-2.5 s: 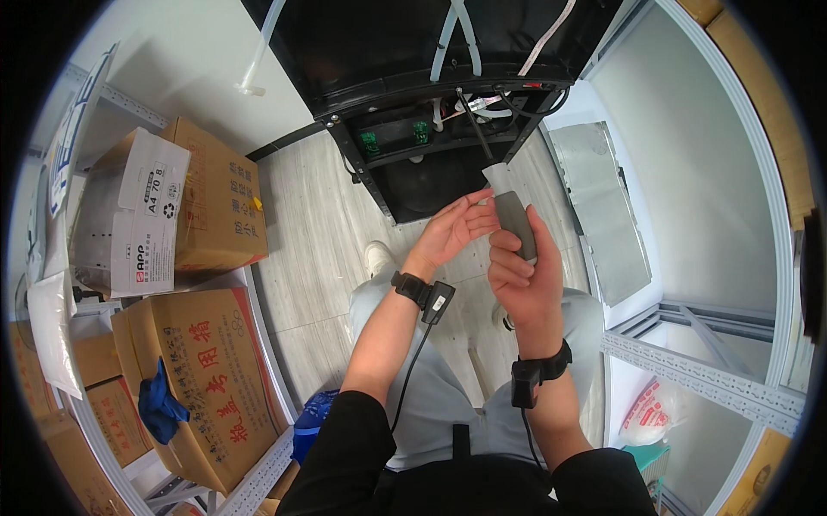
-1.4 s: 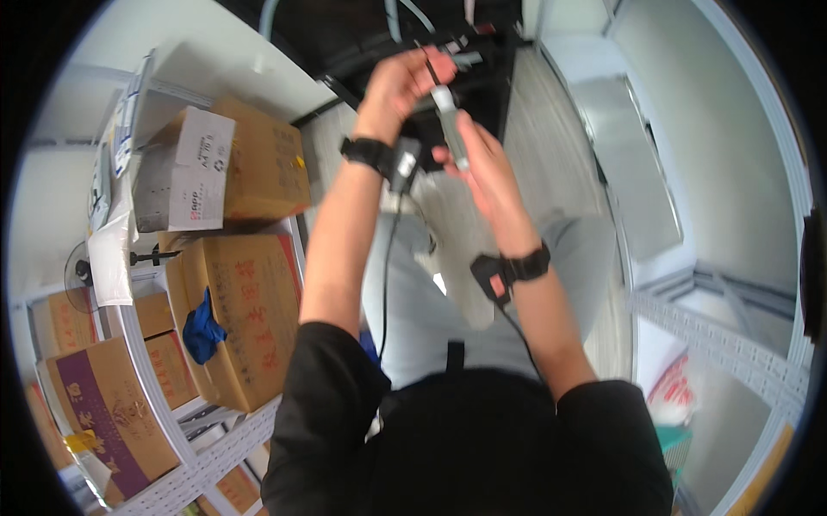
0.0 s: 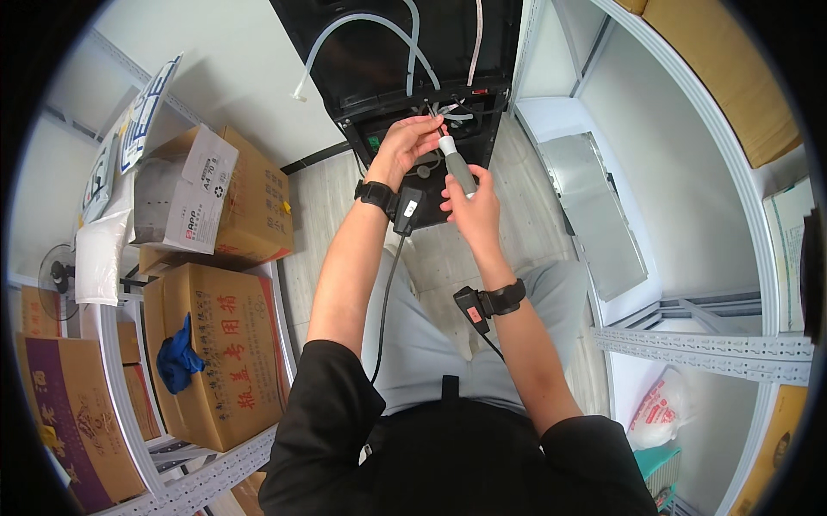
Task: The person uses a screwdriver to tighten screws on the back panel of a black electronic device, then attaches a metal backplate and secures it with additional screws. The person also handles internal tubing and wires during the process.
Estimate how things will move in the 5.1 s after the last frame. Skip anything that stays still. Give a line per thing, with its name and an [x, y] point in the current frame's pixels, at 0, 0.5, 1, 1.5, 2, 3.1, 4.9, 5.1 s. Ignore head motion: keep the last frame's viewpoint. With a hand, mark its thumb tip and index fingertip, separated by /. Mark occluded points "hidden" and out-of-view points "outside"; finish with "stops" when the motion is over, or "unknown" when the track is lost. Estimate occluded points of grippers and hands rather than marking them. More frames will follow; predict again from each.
grey-handled screwdriver: [451, 154] [451, 155] [454, 157] [449, 155] [482, 169] [490, 195] [527, 206] [527, 205]
pair of translucent tubes: [404, 31] [404, 31] [404, 31] [404, 31] [404, 31] [404, 31] outside outside
left hand: [436, 118]/[439, 119] [440, 121]/[439, 121] [437, 119]/[440, 119] [438, 118]/[435, 118] [413, 93]/[426, 108] [441, 128]/[447, 131] outside outside
right hand: [449, 176]/[462, 170] [446, 177]/[455, 175] [478, 168]/[456, 176] [464, 170]/[452, 177] [499, 187]/[485, 192] [506, 214]/[493, 213] [539, 224]/[526, 224] [540, 224]/[528, 223]

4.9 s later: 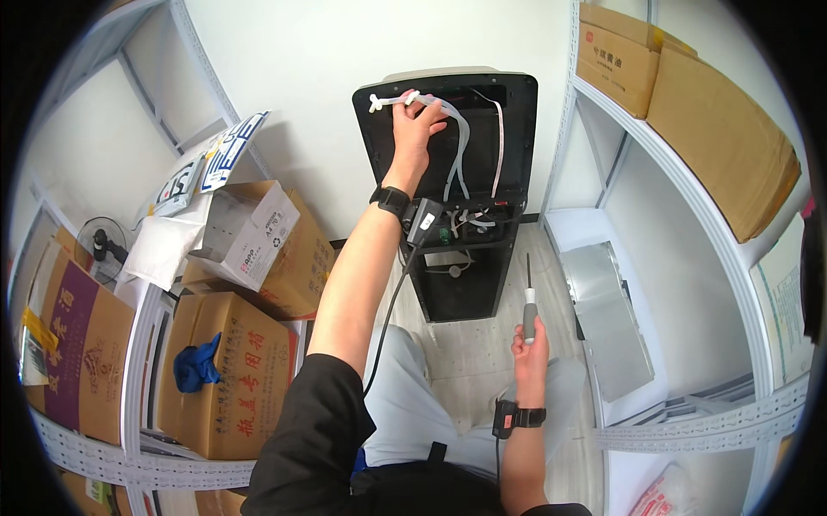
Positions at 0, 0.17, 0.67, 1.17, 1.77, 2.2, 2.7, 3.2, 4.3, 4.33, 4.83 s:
grey-handled screwdriver: [530, 302] [530, 301] [529, 302] [529, 299] [531, 302] [531, 304] [531, 306] [534, 306] [513, 319] [509, 321] [515, 327]
pair of translucent tubes: [459, 123] [460, 122] [455, 130] [449, 142] [440, 138] [460, 127] [461, 127] [472, 125] [439, 151] stops
left hand: [433, 105]/[415, 93] [432, 99]/[418, 90] [435, 109]/[428, 93] [455, 115]/[460, 110] [437, 109]/[445, 117] [439, 97]/[439, 109] [442, 104]/[449, 110] [469, 102]/[470, 115] [516, 290]/[511, 298] [516, 293]/[513, 301] [532, 309]/[535, 313]
right hand: [538, 318]/[529, 318] [539, 317]/[530, 318] [539, 317]/[528, 317] [538, 315]/[528, 315] [540, 317]/[530, 318] [540, 319]/[530, 320] [539, 321]/[530, 322] [542, 322]/[533, 323] [521, 332]/[510, 333] [518, 333]/[508, 334] [620, 360]/[616, 353]

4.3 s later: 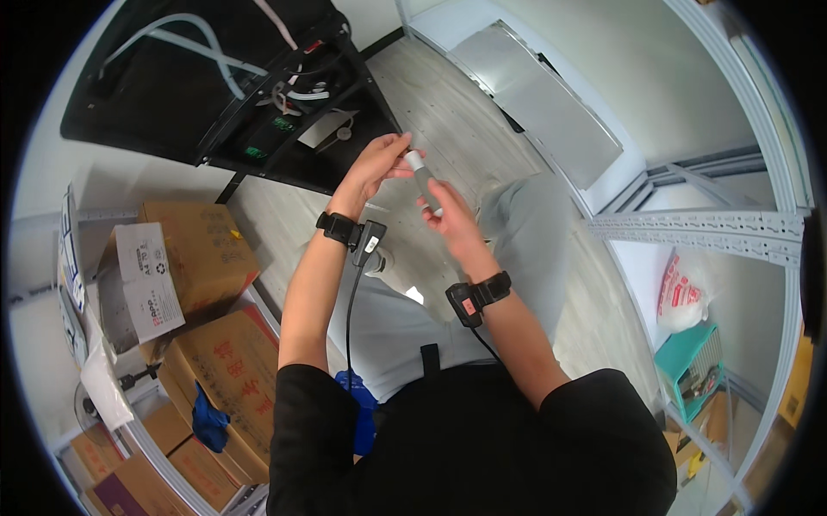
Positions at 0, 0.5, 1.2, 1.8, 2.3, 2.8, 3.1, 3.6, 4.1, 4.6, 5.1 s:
grey-handled screwdriver: [419, 169] [434, 165] [464, 157] [467, 157] [468, 150] [450, 156] [439, 141] [412, 123] [433, 113] [421, 64] outside
vented metal backplate: [545, 103] [545, 103] [540, 112] [542, 108] [550, 96] [573, 99] [571, 129] [534, 123] [545, 142] [514, 71] [422, 11]
left hand: [408, 132]/[411, 141] [442, 135]/[449, 136] [479, 140]/[481, 145] [480, 139]/[482, 144] [484, 128]/[486, 132] [473, 127]/[473, 128] [453, 100]/[448, 112] [426, 84]/[423, 105] [457, 79]/[442, 84] [448, 20]/[432, 29] outside
right hand: [437, 180]/[426, 184] [585, 156]/[574, 148] [596, 183]/[598, 195] [602, 170]/[598, 170] [606, 142]/[604, 140] [639, 194]/[639, 172] [642, 238]/[638, 230] [625, 261]/[614, 249] [613, 286]/[604, 272] [584, 227]/[572, 219] [499, 147]/[482, 150]

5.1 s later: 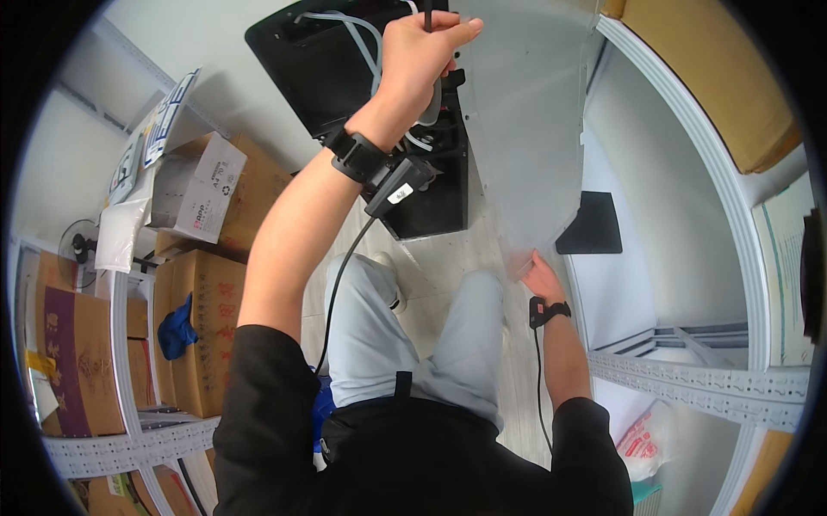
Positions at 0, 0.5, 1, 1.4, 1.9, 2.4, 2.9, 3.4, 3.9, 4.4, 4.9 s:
grey-handled screwdriver: [429, 64] [434, 81] [439, 95] [383, 174] [359, 223] [346, 230] [347, 216] [349, 217] [352, 210] stops
vented metal backplate: [527, 116] [485, 110] [476, 179] [464, 187] [434, 206] [418, 215] [414, 201] [413, 200] [416, 188] stops
left hand: [477, 26]/[469, 35] outside [480, 91]/[465, 88] [417, 162]/[413, 158] [372, 196]/[371, 199] [359, 212]/[359, 214] [360, 198]/[360, 200] [361, 198]/[360, 200] [361, 192]/[361, 193] stops
right hand: [534, 253]/[520, 250] [453, 236]/[443, 252] [588, 196]/[579, 193] [593, 157]/[572, 148] [527, 161]/[515, 170] [497, 180]/[495, 194] [485, 173]/[482, 185] [474, 170]/[471, 180] [474, 160]/[473, 175] stops

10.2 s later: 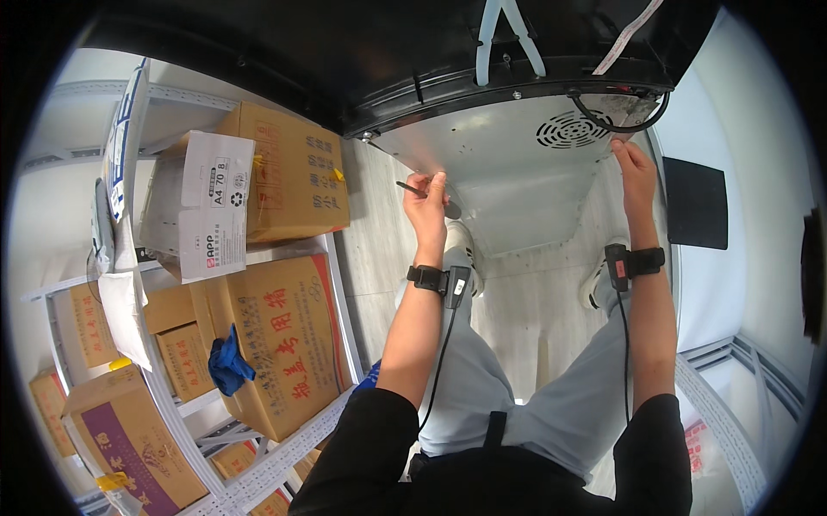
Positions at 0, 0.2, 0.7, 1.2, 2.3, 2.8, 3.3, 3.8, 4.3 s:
grey-handled screwdriver: [433, 201] [433, 204] [434, 203] [429, 205] [413, 206] [421, 200] [423, 202] stops
left hand: [440, 174]/[432, 179] [440, 174]/[432, 180] [441, 173]/[426, 179] [439, 171]/[416, 181] [433, 169]/[406, 183] [432, 163]/[412, 156] [433, 164]/[421, 158] [431, 162]/[420, 160] [429, 164]/[415, 164]
right hand: [613, 145]/[611, 145] [614, 144]/[610, 146] [615, 145]/[610, 143] [615, 143]/[609, 141] [611, 139]/[606, 140] [614, 141]/[607, 140] [616, 139]/[619, 145] [587, 159]/[608, 153] [552, 184]/[544, 184]

